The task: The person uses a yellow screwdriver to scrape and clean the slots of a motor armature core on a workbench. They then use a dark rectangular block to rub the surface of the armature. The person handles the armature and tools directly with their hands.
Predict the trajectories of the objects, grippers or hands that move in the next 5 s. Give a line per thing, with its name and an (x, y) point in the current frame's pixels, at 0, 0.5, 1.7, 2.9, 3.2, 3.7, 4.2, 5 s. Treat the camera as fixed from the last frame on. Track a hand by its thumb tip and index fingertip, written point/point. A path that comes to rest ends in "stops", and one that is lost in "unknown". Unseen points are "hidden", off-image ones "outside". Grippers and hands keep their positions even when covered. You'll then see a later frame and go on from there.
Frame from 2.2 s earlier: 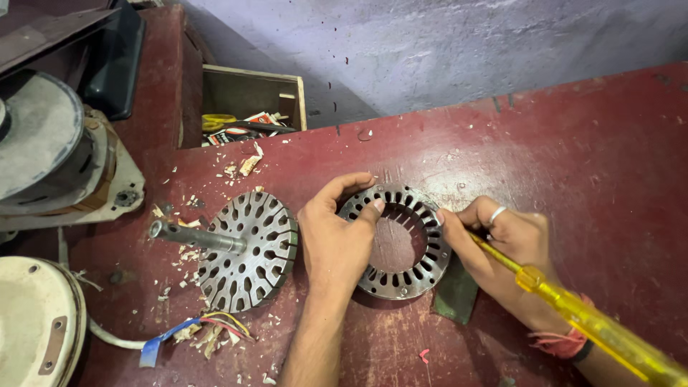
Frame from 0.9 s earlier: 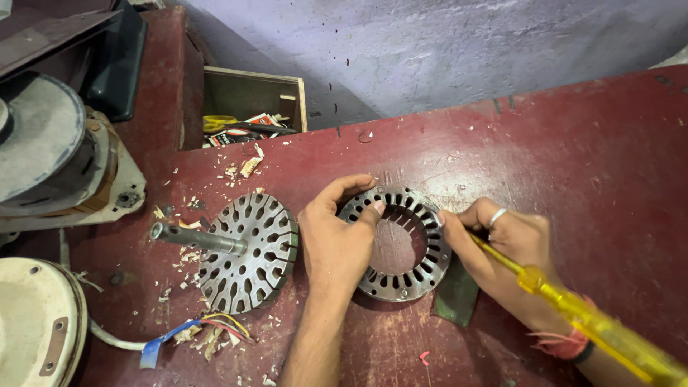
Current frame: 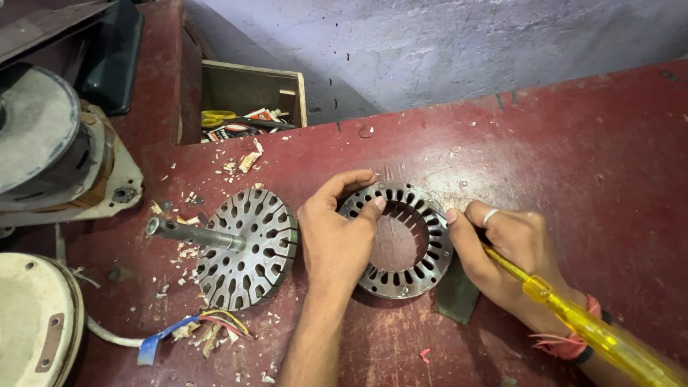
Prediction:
yellow-handled screwdriver: (549, 297) (541, 305) (598, 195) (452, 192) stops
dark rectangular sanding block: (458, 293) (458, 293) (458, 293) (456, 282) (478, 218) (389, 212) (402, 217) (434, 236)
right hand: (450, 226)/(459, 236) (447, 221)/(471, 257) (527, 181)/(542, 155) (441, 300)/(479, 273) (490, 226)/(485, 208) (412, 255)/(411, 208) (400, 281)/(419, 212) (383, 300)/(434, 208)

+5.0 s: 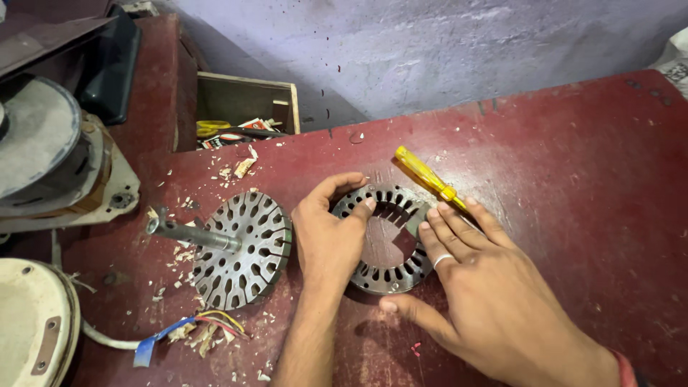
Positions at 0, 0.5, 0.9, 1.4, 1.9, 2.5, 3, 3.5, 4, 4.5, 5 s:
dark rectangular sanding block: (418, 221) (404, 196) (406, 197) (420, 213) (431, 214) (427, 196) (426, 193) (442, 202) (424, 189) (427, 192) (436, 200)
right hand: (376, 292)/(422, 205) (382, 278)/(423, 196) (389, 273)/(423, 199) (410, 239)/(423, 210) (423, 224)/(435, 214) (404, 202)/(431, 169) (400, 202)/(432, 169) (412, 207)/(438, 180) (404, 201)/(427, 171) (404, 200)/(432, 183) (404, 205)/(433, 190)

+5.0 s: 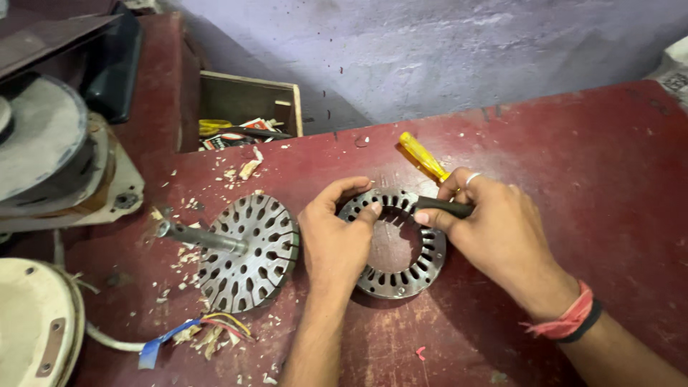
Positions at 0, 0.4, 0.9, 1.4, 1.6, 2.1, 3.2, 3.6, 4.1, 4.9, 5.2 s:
dark rectangular sanding block: (444, 207) (439, 212) (428, 201) (429, 202) (429, 201) (422, 198) (442, 232) (450, 243) (452, 235) (442, 232) (440, 231)
right hand: (412, 212)/(440, 197) (415, 215)/(444, 209) (413, 207)/(440, 206) (413, 208)/(441, 214) (412, 208)/(440, 213) (409, 207)/(436, 211) (409, 202)/(438, 209) (415, 211)/(445, 220) (413, 209)/(440, 212) stops

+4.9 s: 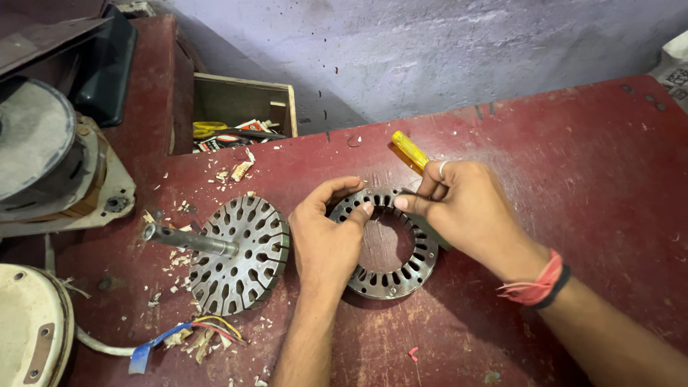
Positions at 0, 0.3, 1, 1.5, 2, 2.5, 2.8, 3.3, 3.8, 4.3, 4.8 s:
dark rectangular sanding block: (433, 229) (432, 228) (433, 234) (449, 240) (435, 235) (415, 197) (420, 198) (446, 241) (447, 243) (428, 229) (426, 223)
right hand: (398, 200)/(426, 207) (404, 202)/(429, 207) (402, 202)/(428, 211) (401, 217)/(435, 224) (399, 204)/(426, 213) (397, 190)/(420, 200) (401, 201)/(429, 206) (406, 215)/(436, 221) (407, 211)/(436, 218) (399, 199)/(424, 204) (402, 205)/(431, 208)

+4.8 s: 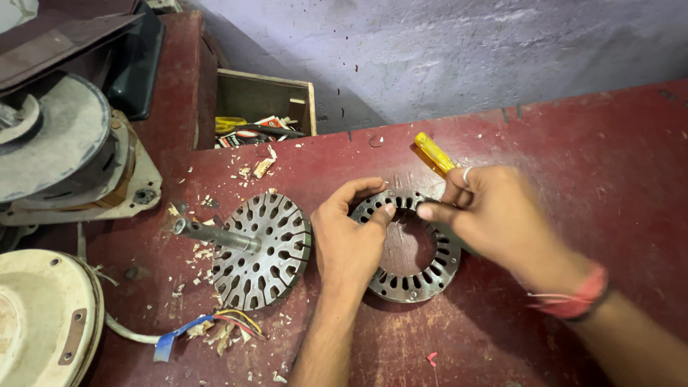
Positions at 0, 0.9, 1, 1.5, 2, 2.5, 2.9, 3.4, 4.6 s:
dark rectangular sanding block: (447, 228) (465, 232) (455, 224) (442, 222) (459, 223) (444, 223) (464, 231) (451, 225) (472, 237)
right hand: (422, 209)/(452, 213) (415, 221)/(448, 220) (415, 212)/(443, 213) (407, 200)/(433, 199) (416, 213)/(444, 212) (412, 196)/(437, 199) (417, 214)/(452, 215) (418, 205)/(442, 205) (421, 221)/(459, 222)

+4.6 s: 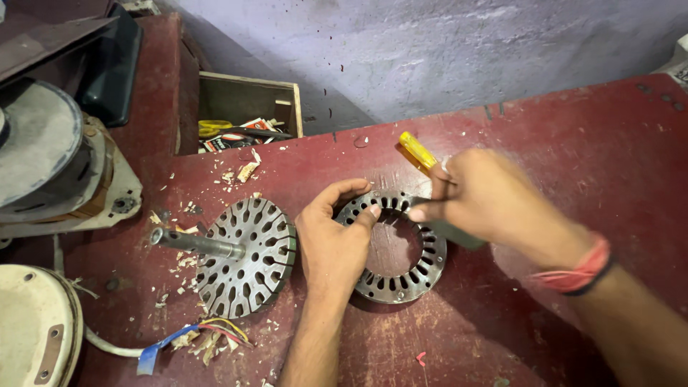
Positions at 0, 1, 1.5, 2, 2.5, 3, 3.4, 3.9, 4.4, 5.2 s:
yellow-handled screwdriver: (431, 163) (431, 163) (431, 163) (431, 163) (431, 163) (431, 163) (431, 163) (452, 120) (477, 128) (484, 123)
dark rectangular sanding block: (459, 234) (454, 232) (431, 226) (446, 234) (433, 227) (487, 271) stops
right hand: (409, 220)/(447, 220) (399, 212)/(432, 214) (394, 200)/(420, 198) (404, 218)/(439, 216) (385, 199)/(416, 199) (465, 254)/(476, 231) (475, 213)/(493, 198) (456, 166)/(453, 171) (450, 174)/(456, 149) (442, 173)/(466, 151)

